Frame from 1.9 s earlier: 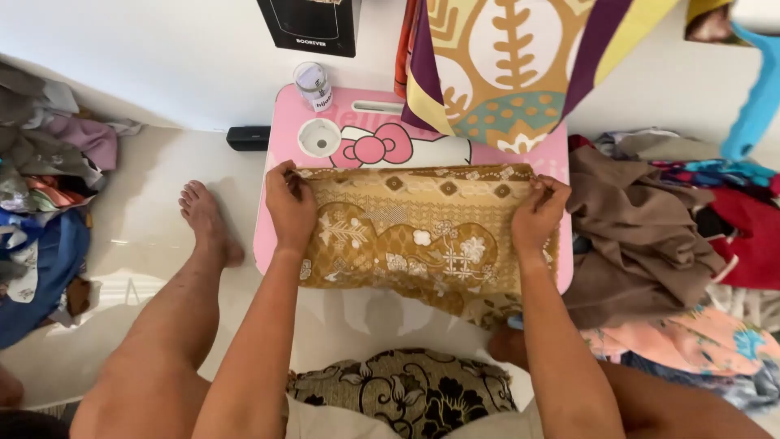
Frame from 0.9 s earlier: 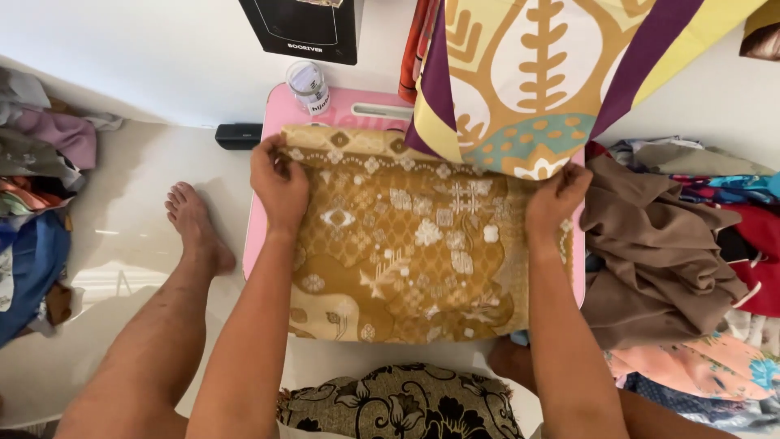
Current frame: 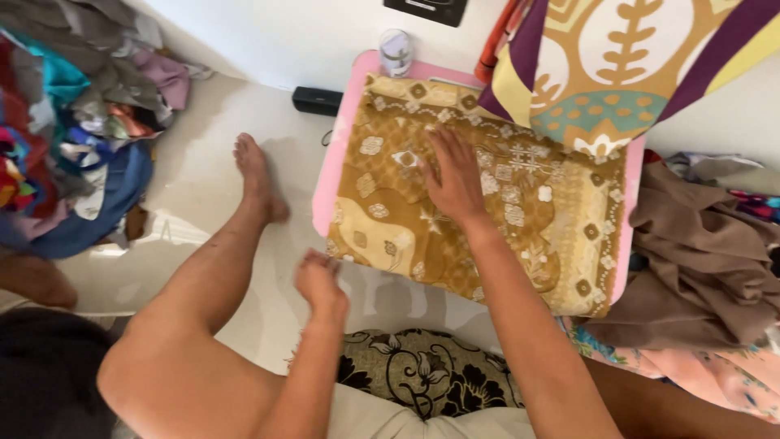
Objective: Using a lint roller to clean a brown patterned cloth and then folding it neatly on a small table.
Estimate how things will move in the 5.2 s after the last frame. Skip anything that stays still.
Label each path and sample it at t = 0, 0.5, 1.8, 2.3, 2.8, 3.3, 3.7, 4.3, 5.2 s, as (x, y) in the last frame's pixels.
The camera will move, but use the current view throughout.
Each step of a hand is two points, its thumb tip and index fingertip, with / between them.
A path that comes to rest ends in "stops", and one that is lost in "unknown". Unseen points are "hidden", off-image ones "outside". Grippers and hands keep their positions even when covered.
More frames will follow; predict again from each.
left hand: (319, 258)/(317, 251) (323, 257)/(343, 249) (325, 255)/(335, 263) (312, 262)/(323, 270) (327, 270)/(336, 275) (323, 275)/(327, 280) (318, 274)/(321, 273) (306, 289)/(303, 296) (398, 148)/(391, 117)
right hand: (421, 161)/(425, 133) (378, 157)/(384, 129) (345, 156)/(351, 124) (344, 155)/(352, 123) (344, 154)/(351, 122) (345, 154)/(352, 122) (345, 155)/(353, 123) (343, 154)/(352, 121) (554, 169)/(586, 149)

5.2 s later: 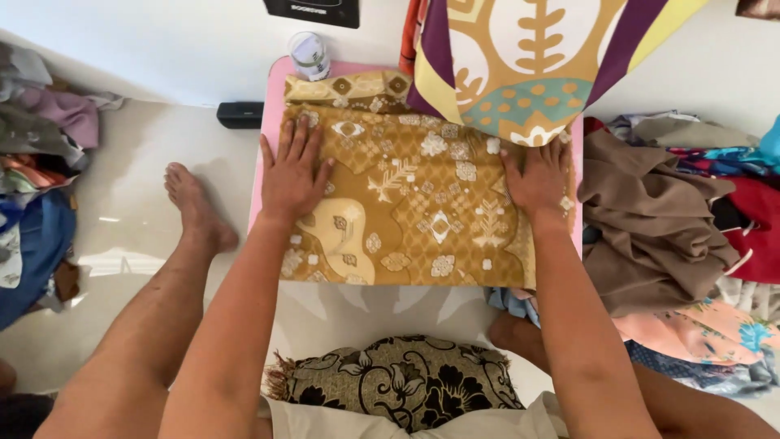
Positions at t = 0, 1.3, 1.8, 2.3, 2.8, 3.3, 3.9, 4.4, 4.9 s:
brown patterned cloth: (414, 189) (426, 190) (425, 195) (427, 197) (425, 193) (427, 195) stops
left hand: (333, 160)/(321, 127) (324, 234)/(330, 228) (323, 249)/(331, 236) (300, 255)/(322, 237) (304, 231)/(308, 224) (307, 234)/(311, 221) (295, 252)/(309, 233) (284, 267)/(289, 250) (298, 284)/(309, 242)
right hand: (500, 154)/(529, 128) (553, 251)/(554, 246) (512, 306)/(520, 294) (512, 301)/(515, 294) (531, 273)/(537, 269) (506, 310)/(498, 289) (540, 305)/(538, 285) (537, 313)/(557, 296) (537, 306)/(549, 272)

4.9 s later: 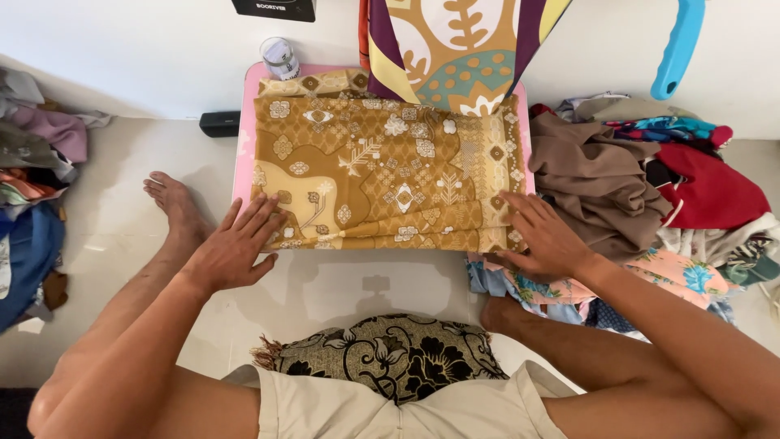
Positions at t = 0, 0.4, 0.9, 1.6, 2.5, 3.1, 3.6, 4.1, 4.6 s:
brown patterned cloth: (388, 168) (386, 169) (384, 170) (383, 178) (379, 169) (363, 165) (388, 176) (383, 172) (378, 161)
left hand: (276, 257)/(285, 216) (291, 270)/(293, 220) (307, 231)/(300, 194) (276, 262)/(293, 234) (327, 223)/(323, 188) (442, 216)/(442, 180) (354, 211)/(346, 176) (346, 179)/(350, 156) (322, 182)/(318, 151)
right hand: (494, 256)/(502, 223) (496, 250)/(504, 223) (477, 262)/(478, 201) (495, 264)/(485, 229) (507, 209)/(495, 192) (488, 165)/(479, 159) (521, 246)/(510, 234) (442, 200)/(451, 167) (388, 176)/(404, 142)

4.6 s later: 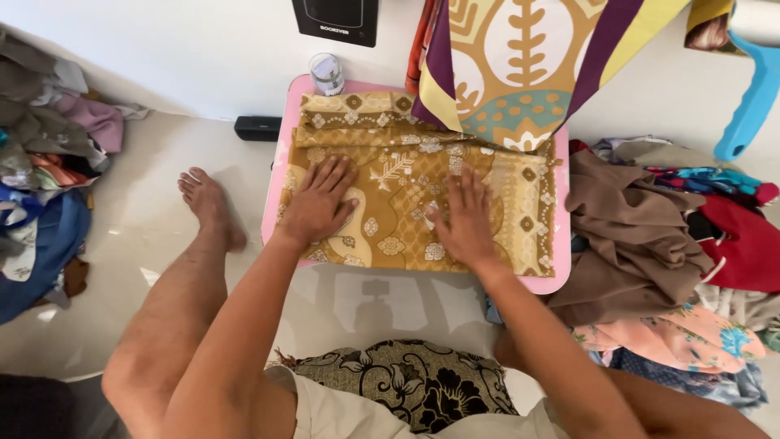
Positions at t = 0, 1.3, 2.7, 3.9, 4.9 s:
right hand: (428, 207)/(447, 173) (369, 259)/(363, 247) (359, 260)/(364, 264) (326, 277)/(327, 258) (484, 221)/(515, 199)

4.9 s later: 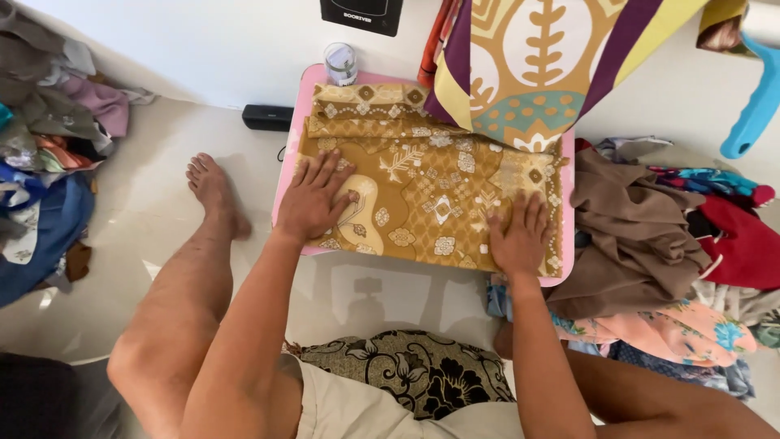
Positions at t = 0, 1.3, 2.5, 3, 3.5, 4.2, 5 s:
brown patterned cloth: (430, 183) (428, 192) (427, 189) (432, 188) (425, 188) (434, 193) (432, 205)
left hand: (355, 197)/(354, 167) (312, 244)/(320, 251) (348, 237)/(353, 247) (289, 240)/(294, 243) (355, 208)/(354, 183) (375, 257)/(368, 202) (331, 270)/(346, 256)
right hand: (491, 216)/(521, 195) (339, 193)/(342, 168) (347, 181)/(344, 158) (368, 205)/(390, 169) (419, 210)/(437, 178) (513, 230)/(537, 202) (517, 296)/(507, 266)

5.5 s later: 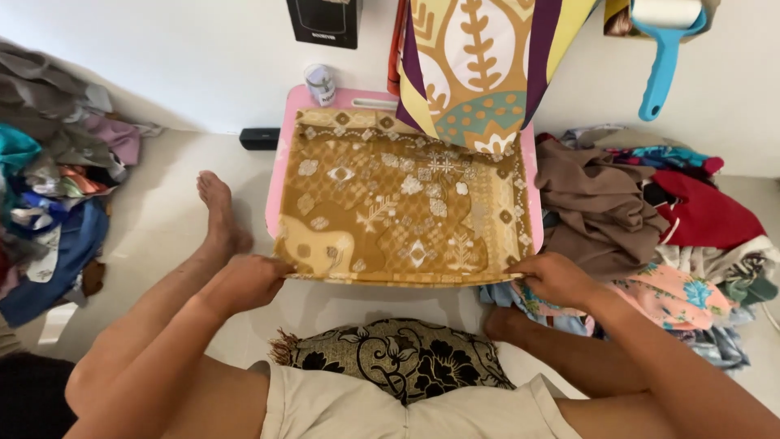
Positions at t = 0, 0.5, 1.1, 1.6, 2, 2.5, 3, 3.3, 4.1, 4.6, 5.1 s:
brown patterned cloth: (402, 205) (399, 185) (400, 184) (403, 185) (401, 182) (402, 182) (405, 180) (401, 176) (399, 167) stops
left hand: (282, 281)/(289, 278) (283, 185)/(283, 185) (288, 177)/(278, 186) (288, 182)/(276, 191) (288, 177)/(275, 186) (302, 175)/(305, 155) (298, 162)/(297, 160) (332, 186)/(335, 177) (328, 195)/(320, 160) (344, 211)/(322, 177) (341, 219)/(303, 175)
right hand: (526, 278)/(504, 270) (507, 200)/(514, 195) (510, 199)/(513, 199) (521, 195)/(520, 198) (514, 193)/(516, 196) (515, 192)/(516, 195) (523, 186)/(523, 189) (494, 186)/(497, 172) (444, 202)/(456, 170) (389, 212)/(385, 189) (481, 201)/(498, 177)

